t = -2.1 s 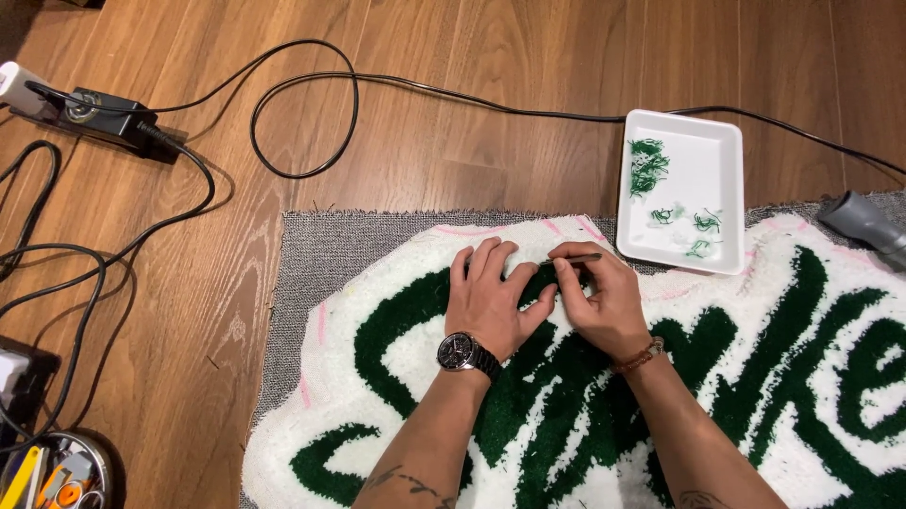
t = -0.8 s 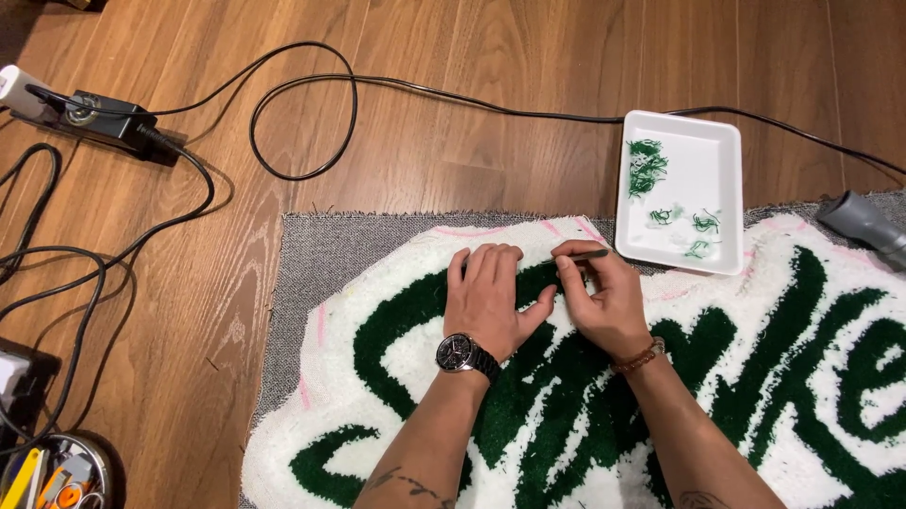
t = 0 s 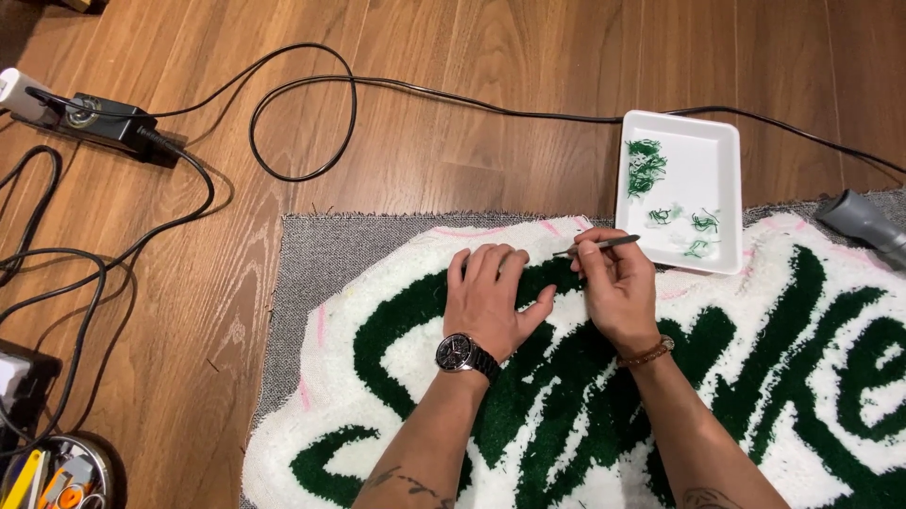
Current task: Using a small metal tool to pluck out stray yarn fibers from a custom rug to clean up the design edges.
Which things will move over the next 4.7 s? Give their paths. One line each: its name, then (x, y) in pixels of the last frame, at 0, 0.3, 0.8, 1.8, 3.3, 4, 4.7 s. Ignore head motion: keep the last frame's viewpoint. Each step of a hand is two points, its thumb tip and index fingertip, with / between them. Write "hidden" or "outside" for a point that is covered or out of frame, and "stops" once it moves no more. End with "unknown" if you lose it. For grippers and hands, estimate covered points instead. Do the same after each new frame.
small metal tweezers: (597, 245) (597, 242) (604, 240) (629, 259) (631, 276) (622, 278) (635, 273)
left hand: (551, 290)/(524, 257) (554, 287)/(530, 255) (571, 307)/(580, 288) (577, 309)/(562, 245) (573, 313)/(573, 261) (573, 312)/(571, 260) (573, 316)/(553, 264)
right hand: (586, 245)/(574, 243) (592, 238)/(579, 240) (601, 235)/(585, 238) (617, 264)/(611, 251) (618, 278)/(608, 271) (611, 279)/(601, 274) (613, 280)/(628, 297)

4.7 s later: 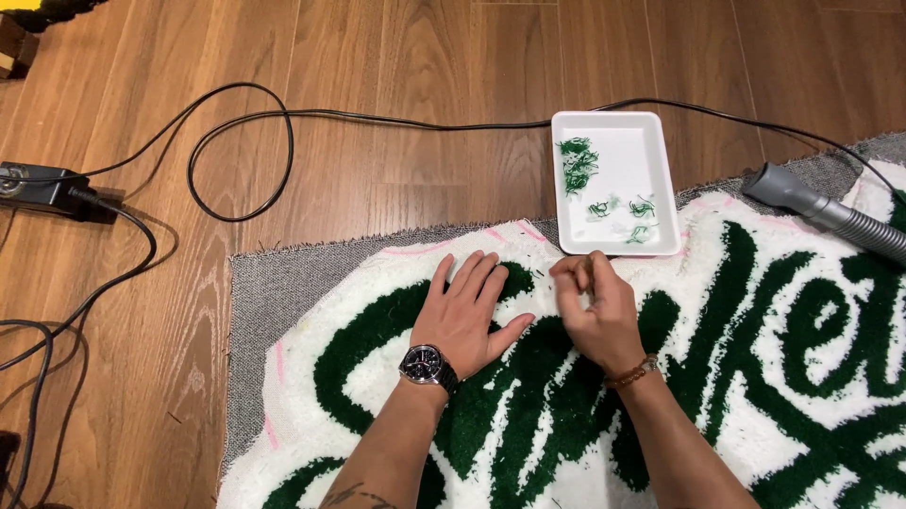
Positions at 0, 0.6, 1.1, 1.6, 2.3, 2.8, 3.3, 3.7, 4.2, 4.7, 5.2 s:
small metal tweezers: (582, 269) (561, 254) (564, 230) (549, 202) (633, 205) (571, 287) (554, 297) stops
left hand: (528, 318)/(505, 269) (528, 317)/(503, 267) (528, 318)/(500, 266) (527, 316)/(498, 267) (529, 327)/(498, 269) (544, 370)/(517, 314) (548, 380)/(521, 311) stops
right hand: (563, 278)/(578, 293) (533, 270)/(560, 283) (545, 247)/(561, 257) (535, 227)/(554, 226) (631, 207)/(629, 241) (556, 301)/(554, 287) (544, 309)/(541, 296) (545, 308)/(541, 297) (546, 305)/(544, 292) stops

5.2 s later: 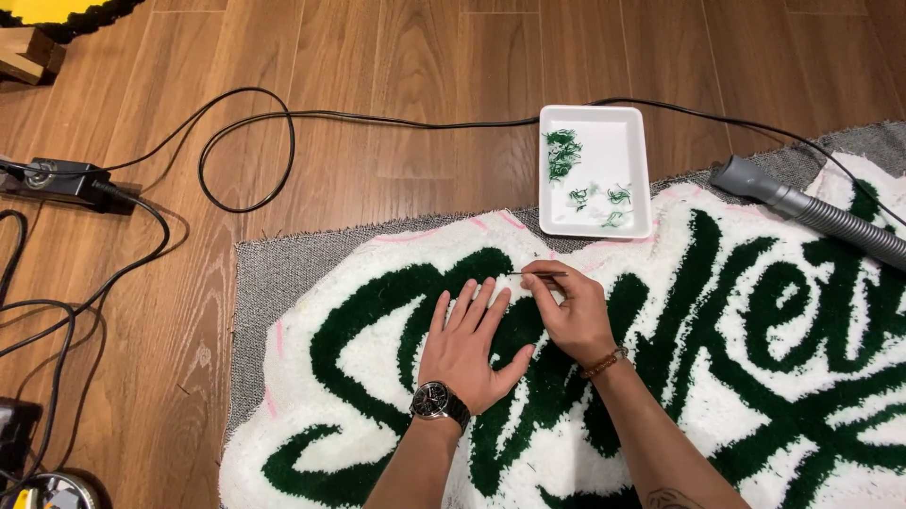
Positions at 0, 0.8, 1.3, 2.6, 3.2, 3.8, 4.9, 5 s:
small metal tweezers: (538, 273) (540, 272) (556, 265) (538, 273) (541, 272) (537, 277) (550, 263) (548, 264)
right hand: (531, 278)/(523, 273) (526, 279)/(523, 272) (541, 269)/(534, 263) (525, 279)/(520, 273) (525, 280)/(521, 271) (516, 286)/(543, 294) (548, 253)/(533, 267) (534, 273)/(533, 262)

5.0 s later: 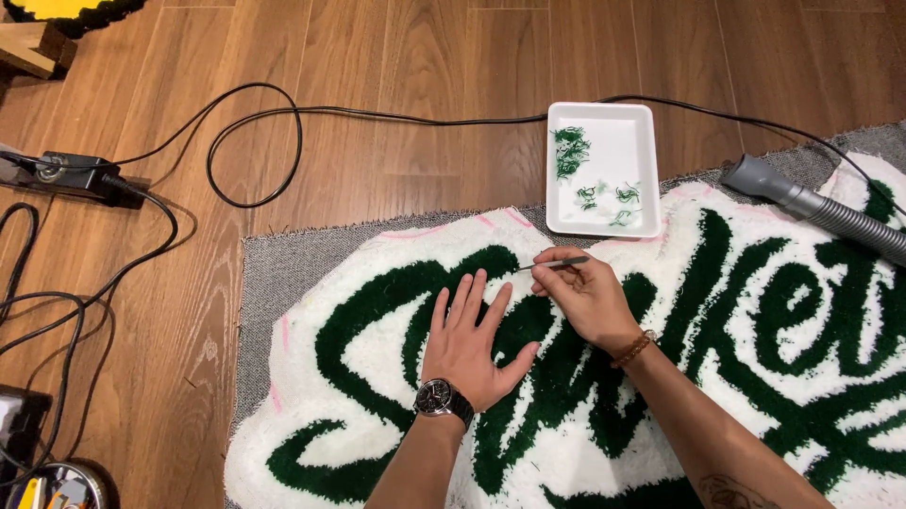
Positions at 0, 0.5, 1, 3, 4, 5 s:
left hand: (537, 347)/(508, 283) (537, 344)/(481, 276) stops
right hand: (539, 272)/(538, 261) (535, 278)/(530, 262) (533, 277)/(527, 269) stops

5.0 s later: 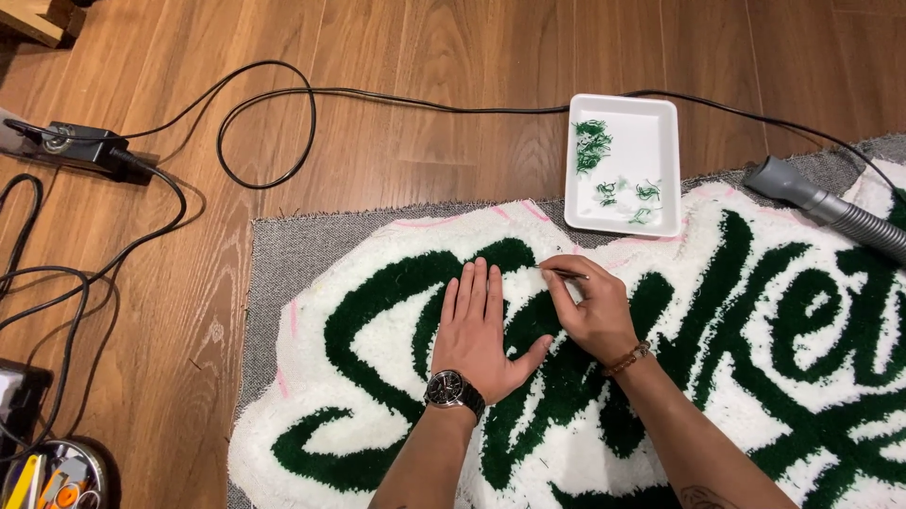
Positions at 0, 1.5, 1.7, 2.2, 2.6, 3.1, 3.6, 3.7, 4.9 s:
small metal tweezers: (562, 271) (571, 265) (563, 267) (566, 262) (569, 252) (568, 252) (559, 253) (562, 253) (540, 253)
right hand: (549, 272)/(540, 270) (554, 267)/(546, 263) (550, 268)/(540, 265) (548, 265)/(541, 259) (556, 255)/(552, 244) (553, 253)/(550, 244) (543, 259)/(541, 251) (545, 258)/(542, 251) (535, 261)/(524, 255)

